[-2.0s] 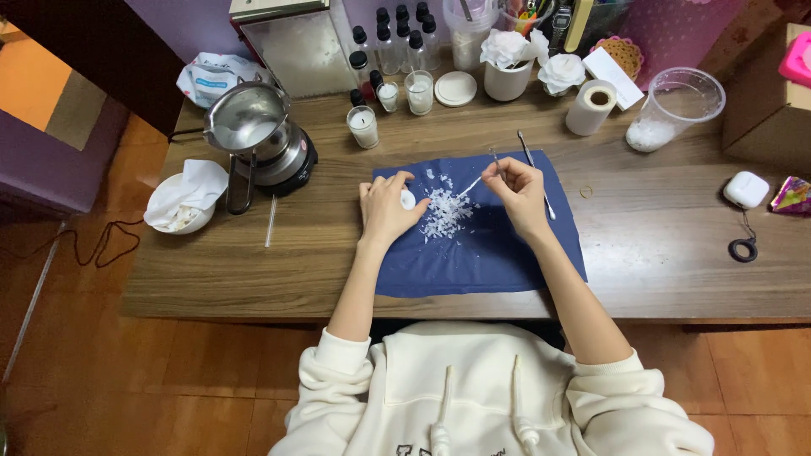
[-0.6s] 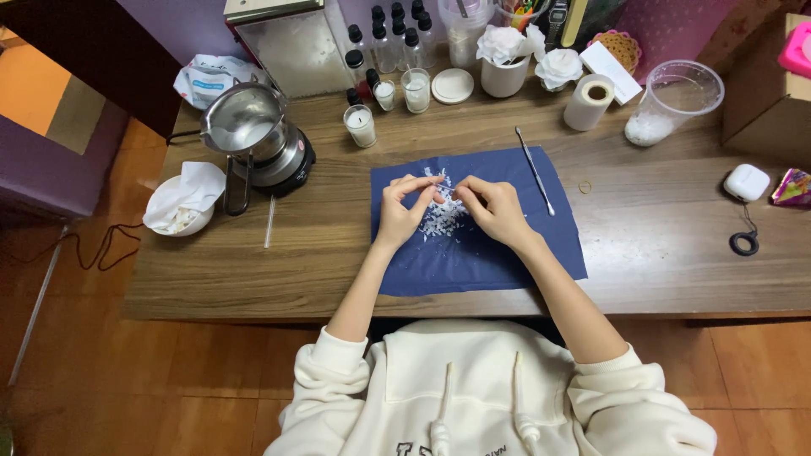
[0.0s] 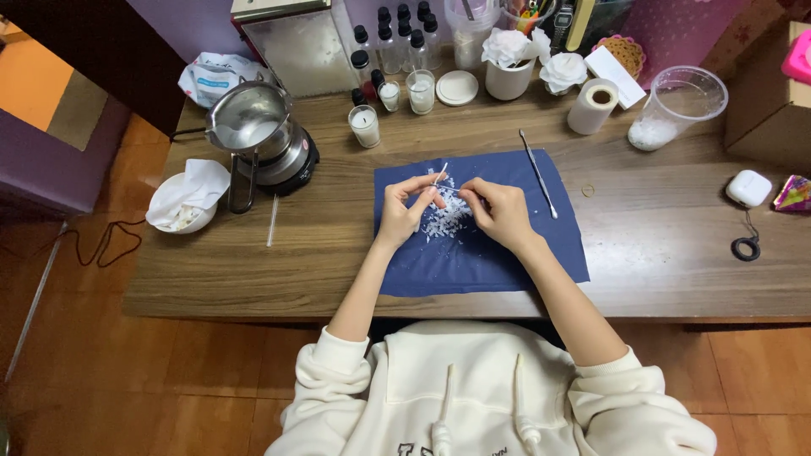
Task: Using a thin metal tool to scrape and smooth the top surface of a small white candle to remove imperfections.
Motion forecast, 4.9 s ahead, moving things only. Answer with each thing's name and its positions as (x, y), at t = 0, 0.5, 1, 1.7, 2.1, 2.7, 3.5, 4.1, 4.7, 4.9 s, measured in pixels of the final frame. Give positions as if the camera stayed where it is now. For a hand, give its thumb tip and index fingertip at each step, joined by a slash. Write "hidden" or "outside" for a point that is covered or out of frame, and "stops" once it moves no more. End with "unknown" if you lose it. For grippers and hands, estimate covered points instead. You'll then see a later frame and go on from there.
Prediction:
thin metal scraping tool: (479, 196) (482, 195) (486, 191) (488, 192) (487, 187) (493, 183) (486, 197) (487, 197) (488, 197) (494, 185)
right hand: (464, 187)/(463, 197) (467, 188)/(465, 194) (469, 184)/(469, 192) (470, 184)/(469, 191) (471, 181)/(471, 187) (476, 175)/(476, 179) (464, 188)/(466, 191) (465, 187)/(467, 191) (465, 190)/(467, 192) (478, 176)/(476, 179)

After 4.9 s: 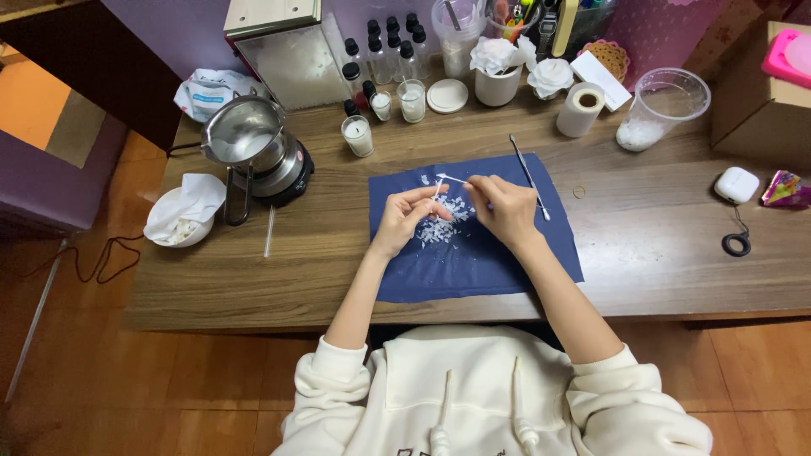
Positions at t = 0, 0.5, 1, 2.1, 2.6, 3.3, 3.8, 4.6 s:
thin metal scraping tool: (487, 190) (484, 194) (486, 191) (493, 189) (494, 196) (483, 192) (490, 186) (476, 204)
left hand: (434, 201)/(447, 185) (431, 201)/(444, 181) (433, 203)/(444, 182) (436, 203)/(445, 177) (439, 203)/(447, 173) (434, 202)/(437, 169) (442, 213)/(447, 178) (430, 208)/(444, 182)
right hand: (471, 181)/(469, 184) (464, 188)/(464, 191) (467, 184)/(465, 187) (476, 180)/(473, 181) (471, 188)/(470, 191) (464, 185)/(463, 188) (473, 179)/(472, 183) (457, 198)/(459, 201)

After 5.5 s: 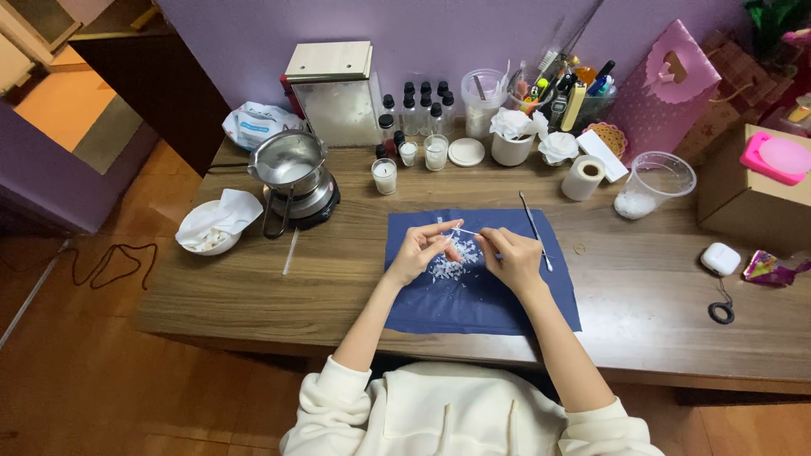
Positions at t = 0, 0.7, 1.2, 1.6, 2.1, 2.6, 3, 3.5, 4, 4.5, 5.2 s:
short white wick: hidden hidden (452, 227) (454, 229) (452, 226) (454, 229) (454, 232) (456, 231) hidden hidden (430, 243)
left hand: (451, 240)/(462, 221) (449, 237)/(462, 218) (448, 235)/(462, 218) (450, 238)/(462, 220) (446, 237)/(459, 219) (450, 239)/(464, 221) (449, 242)/(462, 222) (450, 243)/(462, 221) (431, 228)/(436, 230) (454, 242)/(457, 242) (450, 232)/(452, 235)

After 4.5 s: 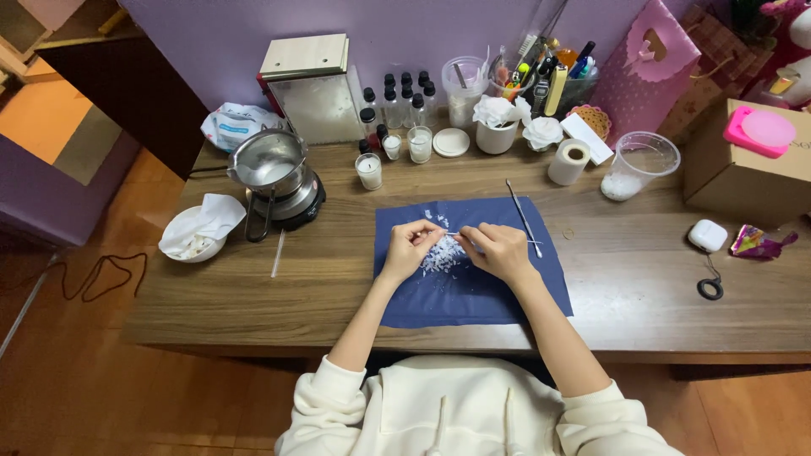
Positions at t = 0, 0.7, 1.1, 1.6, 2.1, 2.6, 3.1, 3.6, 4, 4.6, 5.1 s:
thin metal scraping tool: (489, 237) (486, 236) (489, 239) (486, 239) (491, 239) (494, 236) (498, 229) (471, 259) (487, 255) (495, 249) (501, 168)
short white wick: hidden (419, 236) (420, 238) (420, 242) (427, 246) (424, 234) (425, 244) (435, 240) (445, 237) (450, 226) (454, 188)
left hand: (442, 234)/(444, 234) (437, 224)/(439, 227) (437, 228)/(436, 232) (436, 237)/(433, 239) (443, 242)/(437, 242) (432, 231)/(432, 236) (436, 234)/(435, 234) (450, 248)/(435, 248) (448, 240)/(448, 225) (435, 226)/(435, 228) (435, 225)/(435, 225)
right hand: (462, 233)/(464, 234) (462, 229)/(465, 230) (463, 233)/(466, 234) (461, 236)/(464, 239) (460, 242)/(470, 244) (464, 233)/(472, 235) (478, 225)/(485, 229) (448, 246)/(447, 249) (466, 234)/(470, 237) (481, 223)/(473, 230) (473, 153)/(475, 150)

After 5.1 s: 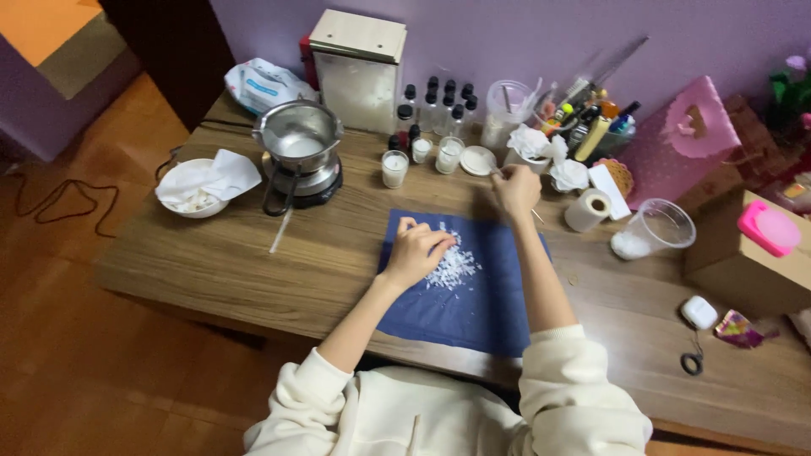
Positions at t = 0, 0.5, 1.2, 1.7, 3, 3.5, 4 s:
thin metal scraping tool: (520, 199) (521, 212) (493, 263) (485, 261) (473, 269) (502, 268) (497, 265)
short white wick: (485, 210) (490, 180) (491, 168) stops
left hand: (450, 240)/(450, 240) (451, 275)/(434, 248) (436, 214)/(444, 236) (439, 214)/(449, 240) (443, 222)/(443, 261) (441, 218)/(450, 241) (433, 212)/(444, 232)
right hand: (496, 177)/(498, 174) (500, 191)/(499, 193) (474, 255)/(471, 251) (474, 254)/(468, 252) (462, 260)/(459, 263) (472, 257)/(476, 258) (466, 254)/(467, 249)

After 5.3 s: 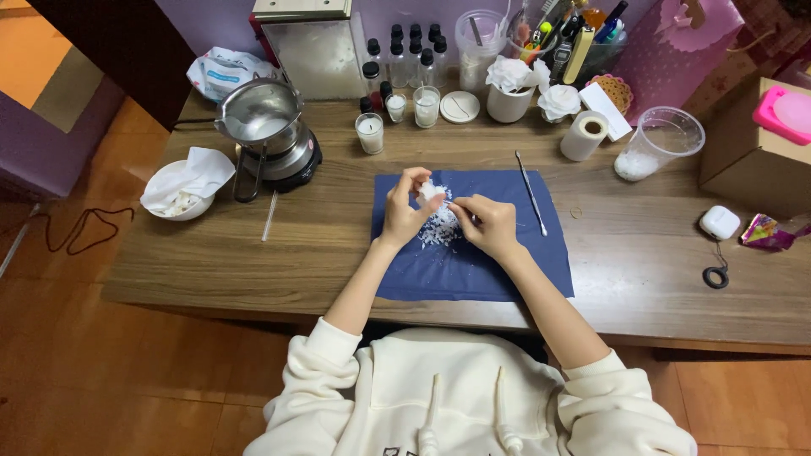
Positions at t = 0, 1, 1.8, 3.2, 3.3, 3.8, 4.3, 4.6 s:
small white candle: (430, 193) (409, 182) (427, 188) (417, 194) (418, 196) (421, 202) (419, 205) (419, 210)
left hand: (444, 195)/(427, 175) (391, 165)/(411, 169) (438, 195)/(434, 180) (436, 192)/(428, 192) (435, 192)/(422, 194) (434, 194)/(421, 201) (438, 202)/(425, 206) (432, 215)/(425, 216)
right hand: (453, 204)/(453, 208) (464, 195)/(468, 198) (470, 196)/(465, 200) (452, 208)/(450, 205) (452, 208)/(451, 207) (456, 209)/(453, 213) (455, 211)/(452, 217) (462, 210)/(455, 214)

